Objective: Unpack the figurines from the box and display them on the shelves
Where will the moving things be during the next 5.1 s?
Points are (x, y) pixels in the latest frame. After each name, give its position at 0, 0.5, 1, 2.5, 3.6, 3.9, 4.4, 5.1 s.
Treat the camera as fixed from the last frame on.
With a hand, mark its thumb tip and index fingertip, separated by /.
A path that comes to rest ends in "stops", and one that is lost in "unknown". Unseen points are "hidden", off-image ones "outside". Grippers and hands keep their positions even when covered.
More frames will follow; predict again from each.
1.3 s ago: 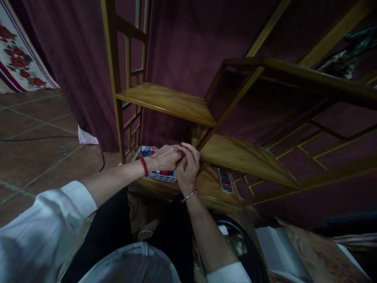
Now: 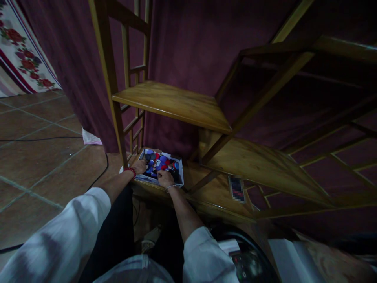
left hand: (147, 166)/(148, 165) (147, 168)/(150, 167) (149, 167)/(151, 166) (154, 164)/(151, 165) (168, 178)/(167, 178) (171, 180)/(172, 181) (176, 177)/(179, 177) (161, 168)/(163, 167)
right hand: (159, 175)/(156, 173) (157, 176)/(155, 172) (158, 176)/(155, 174) (157, 175)/(154, 173) (171, 194)/(169, 184) (177, 200)/(175, 190) (182, 201)/(180, 191) (173, 178)/(171, 174)

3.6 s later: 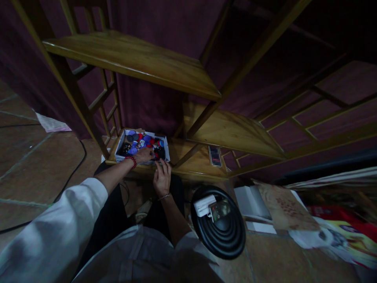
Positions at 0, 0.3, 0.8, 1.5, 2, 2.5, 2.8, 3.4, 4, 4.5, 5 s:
left hand: (154, 157)/(154, 156) (158, 158)/(159, 159) (162, 154)/(166, 154) (146, 147)/(149, 146) (141, 148)/(144, 147) (137, 149)/(143, 148) (137, 149)/(143, 147) (140, 150)/(145, 147) (132, 149)/(136, 149) (136, 150)/(138, 150) (136, 149)/(140, 150)
right hand: (158, 171)/(156, 162) (165, 175)/(163, 167) (170, 175)/(167, 167) (160, 156)/(157, 152) (153, 157)/(152, 153) (153, 154)/(152, 154) (153, 152)/(151, 152) (158, 148)/(156, 147) (151, 150)/(152, 146) (151, 149)/(152, 146) (146, 146)/(146, 146)

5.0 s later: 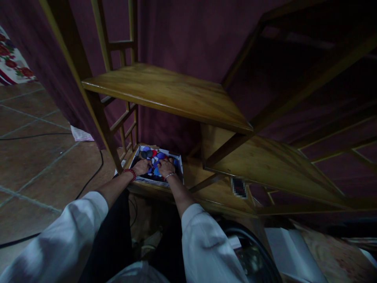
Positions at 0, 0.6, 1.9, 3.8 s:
left hand: (148, 167)/(152, 168) (149, 166)/(153, 166) (155, 164)/(155, 164) (155, 164)/(155, 165)

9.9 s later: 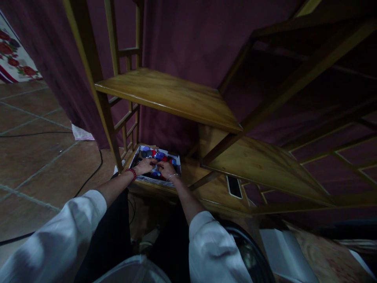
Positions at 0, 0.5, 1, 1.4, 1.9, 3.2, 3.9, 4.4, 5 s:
right hand: (159, 168)/(154, 166) (159, 167)/(156, 165) (161, 170)/(157, 169) (162, 173)/(158, 172) (163, 172)/(159, 171) (162, 170)/(158, 166) (157, 167)/(155, 162) (166, 164)/(163, 161) (161, 166)/(160, 162)

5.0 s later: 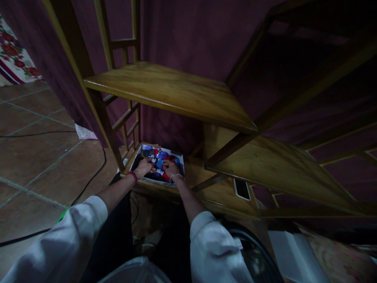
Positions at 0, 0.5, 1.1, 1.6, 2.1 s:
right hand: (164, 166)/(162, 162) (166, 166)/(162, 160) (169, 166)/(164, 162) (163, 173)/(162, 170) (161, 175)/(160, 172)

